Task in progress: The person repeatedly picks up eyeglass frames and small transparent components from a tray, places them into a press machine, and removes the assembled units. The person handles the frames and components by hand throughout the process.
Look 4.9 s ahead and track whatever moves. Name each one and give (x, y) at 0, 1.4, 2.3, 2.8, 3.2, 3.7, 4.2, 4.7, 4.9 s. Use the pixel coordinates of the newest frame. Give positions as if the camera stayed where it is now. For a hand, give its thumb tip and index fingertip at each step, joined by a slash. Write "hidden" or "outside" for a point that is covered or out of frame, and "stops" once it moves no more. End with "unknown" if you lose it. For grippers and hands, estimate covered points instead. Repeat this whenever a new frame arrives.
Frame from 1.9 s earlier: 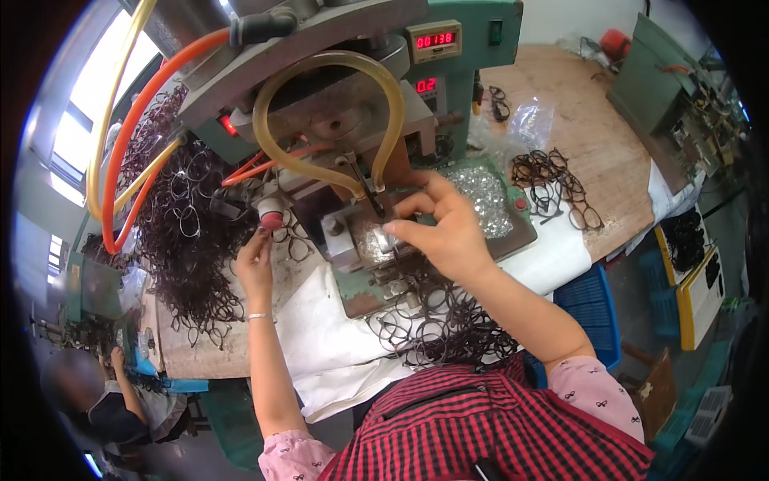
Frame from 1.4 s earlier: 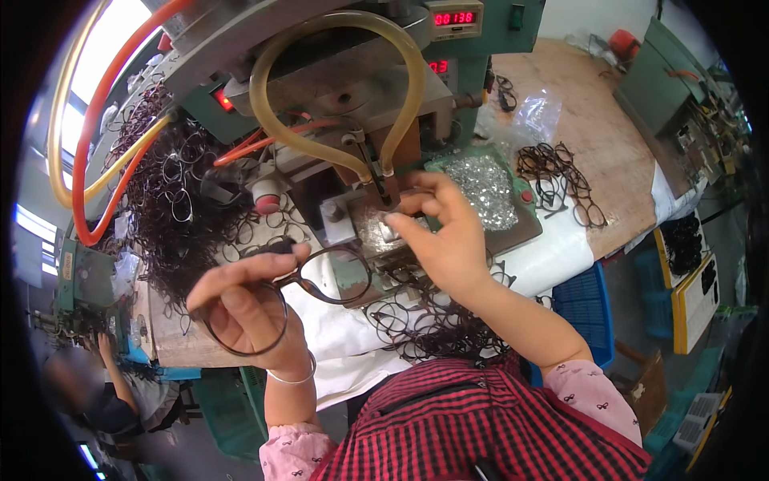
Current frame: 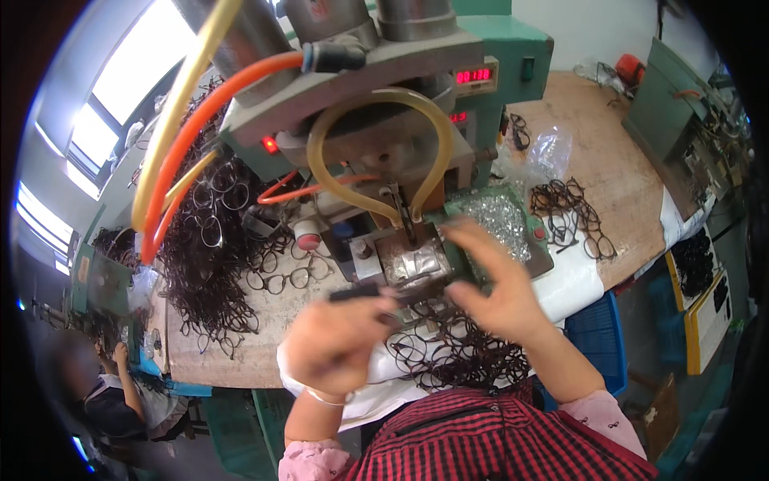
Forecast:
dark eyeglass frame: (382, 307) (457, 279) hidden hidden hidden hidden hidden hidden hidden
dark eyeglass frame: (288, 280) (294, 291) (292, 260) (438, 283) (434, 288) (434, 288) (434, 288) hidden hidden
dark eyeglass frame: hidden hidden hidden hidden hidden (304, 267) (316, 285) (401, 294) (429, 285)
left hand: (380, 322)/(371, 333) (293, 276)/(292, 277) (311, 276)/(294, 267) (438, 323)/(442, 327) (364, 330)/(366, 315) (307, 268)/(305, 259) (298, 288)/(300, 289) (407, 316)/(402, 318) (449, 321)/(447, 320)
right hand: (454, 283)/(454, 236) (531, 251)/(529, 246) (430, 278)/(435, 235) (512, 238)/(516, 230) (518, 232)/(518, 222) (540, 248)/(540, 240) (439, 250)/(445, 214) (476, 262)/(477, 230) (505, 246)/(508, 231)

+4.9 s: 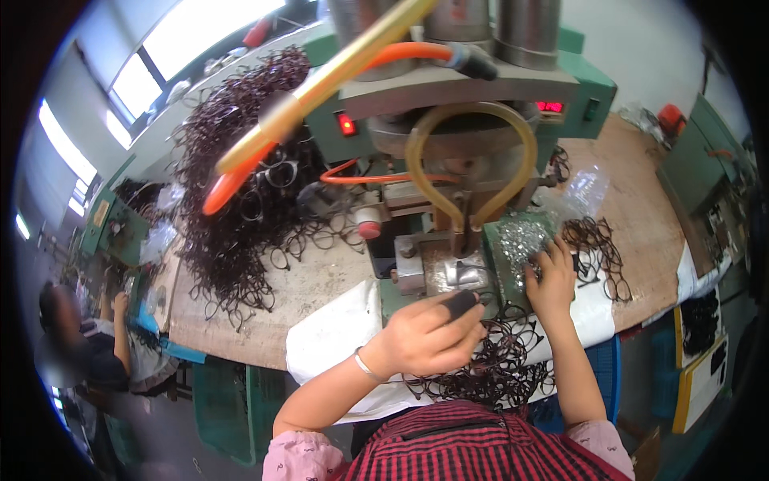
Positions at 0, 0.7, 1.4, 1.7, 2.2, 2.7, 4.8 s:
dark eyeglass frame: hidden hidden (325, 237) (329, 268) (353, 222) (476, 288) hidden
dark eyeglass frame: hidden hidden hidden hidden (376, 260) (376, 260) (382, 283)
left hand: (478, 330)/(480, 328) (493, 332)/(482, 327) (341, 246)/(335, 245) (331, 255)/(329, 256) (362, 240)/(349, 225) (467, 333)/(472, 336) (395, 295)/(402, 280)
right hand: (533, 271)/(539, 258) (554, 245)/(556, 238) (559, 292)/(560, 285) (486, 261)/(496, 231) (461, 270)/(478, 231) (542, 267)/(548, 261) (507, 280)/(510, 251)

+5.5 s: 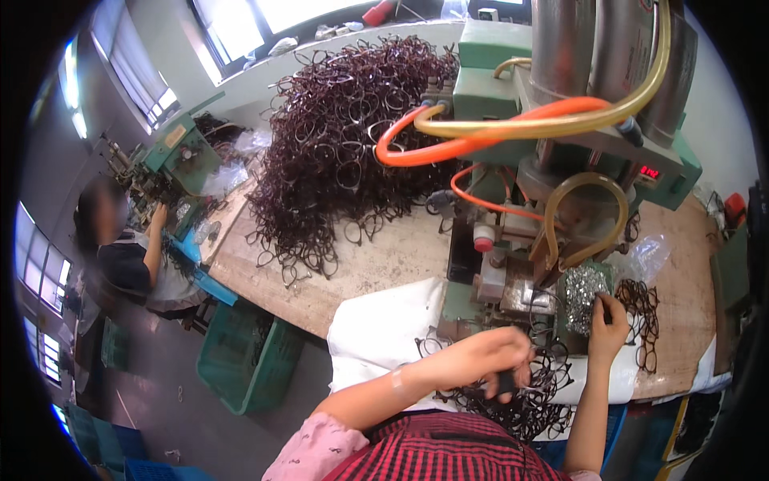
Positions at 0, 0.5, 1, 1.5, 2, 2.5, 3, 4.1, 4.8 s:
dark eyeglass frame: hidden hidden (400, 260) (463, 217) (463, 267) (462, 221) (508, 320) (534, 320) (527, 319)
left hand: (523, 351)/(531, 357) (371, 169)/(362, 173) (373, 244)/(381, 243) (465, 229)/(462, 208) (461, 282)/(452, 260) (467, 238)/(459, 217) (499, 334)/(491, 331) (518, 352)/(517, 354) (409, 256)/(412, 252)
right hand: (599, 305)/(601, 298) (584, 308)/(587, 302) (547, 287)/(560, 264) (529, 283)/(549, 256) (536, 285)/(538, 275) (532, 286)/(557, 254) (551, 299)/(561, 288) (597, 298)/(600, 293) (588, 310)/(590, 302)

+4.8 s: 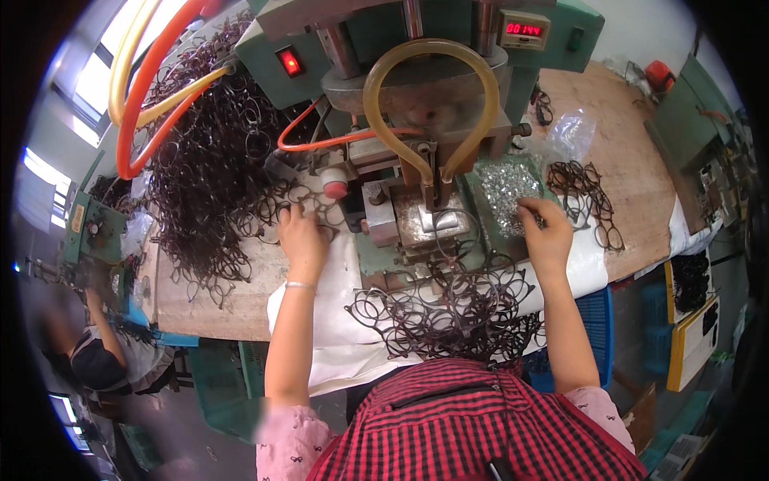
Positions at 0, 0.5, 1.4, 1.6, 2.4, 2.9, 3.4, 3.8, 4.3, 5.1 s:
dark eyeglass frame: (306, 226) (320, 228) (457, 241) (457, 244) (457, 244) hidden hidden hidden hidden hidden
dark eyeglass frame: hidden hidden hidden hidden (295, 214) (269, 192) (257, 224) (266, 163) (451, 293) (469, 242)
left hand: (315, 223)/(316, 218) (302, 212)/(302, 218) (462, 277)/(454, 286) (442, 311)/(446, 299) (300, 202)/(305, 196) (288, 191)/(303, 157) (273, 237)/(288, 184) (293, 175)/(296, 142) (444, 271)/(470, 287) (420, 342)/(397, 315)
right hand: (524, 211)/(524, 203) (452, 199)/(466, 160) (519, 209)/(521, 201) (528, 202)/(527, 196) (508, 226)/(506, 206) (437, 211)/(453, 155) (448, 210)/(453, 190) (440, 210)/(471, 158) (528, 218)/(532, 206) (538, 205)/(539, 196)

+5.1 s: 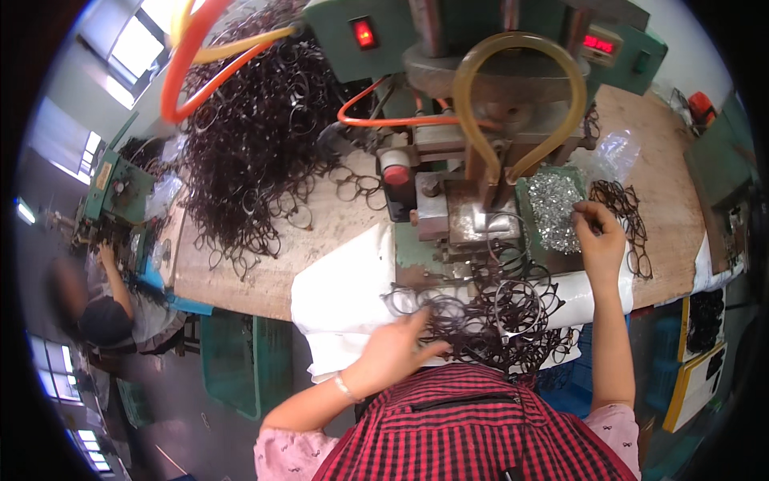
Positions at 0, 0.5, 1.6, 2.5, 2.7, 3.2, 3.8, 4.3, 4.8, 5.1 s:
dark eyeglass frame: hidden (343, 173) (511, 238) (495, 298) stops
dark eyeglass frame: hidden hidden (365, 208) (365, 208) (365, 208) (348, 191) (497, 237) (514, 271) (520, 300) (520, 300)
pile of dark eyeglass frames: (495, 325) (541, 339) (541, 339) (559, 351) (534, 349) stops
left hand: (444, 343)/(424, 313) (357, 176)/(350, 178) (483, 281)/(488, 289) (545, 384)/(557, 354) (473, 376)/(478, 361) (340, 180)/(339, 183) (450, 285)/(461, 278) (495, 284)/(502, 281) (264, 205)/(265, 199) (362, 190)/(374, 179)
right hand: (577, 218)/(578, 209) (576, 237)/(576, 227) (563, 229)/(568, 220) (578, 191)/(577, 182) (601, 230)/(601, 223) (508, 200)/(522, 171) (555, 227)/(563, 208) (550, 215)/(557, 206) (556, 211)/(558, 205) (549, 216)/(551, 206)

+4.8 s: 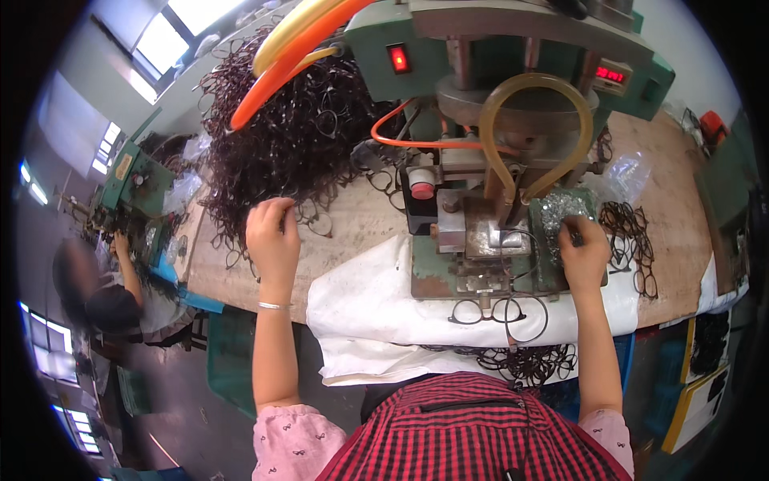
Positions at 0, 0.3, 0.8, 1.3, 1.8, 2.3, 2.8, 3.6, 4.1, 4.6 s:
dark eyeglass frame: (387, 186) (386, 187) (370, 207) (454, 170) (457, 220) (518, 260) (513, 269) (507, 287) (507, 287) hidden
left hand: (289, 210)/(290, 204) (383, 201)/(395, 192) (339, 204)/(338, 202) (388, 179)/(386, 166) (420, 227)/(403, 215) (496, 300)/(500, 304) (500, 306)/(510, 302) (372, 205)/(371, 194) (368, 240)/(367, 214) (417, 184)/(416, 159)
right hand: (567, 229)/(569, 224) (560, 234)/(562, 225) (513, 220)/(529, 200) (501, 223)/(514, 197) (496, 226)/(518, 190) (578, 251)/(584, 243) (580, 230)/(581, 227) (557, 263)/(554, 253) (510, 221)/(522, 194) (505, 227)/(526, 186)

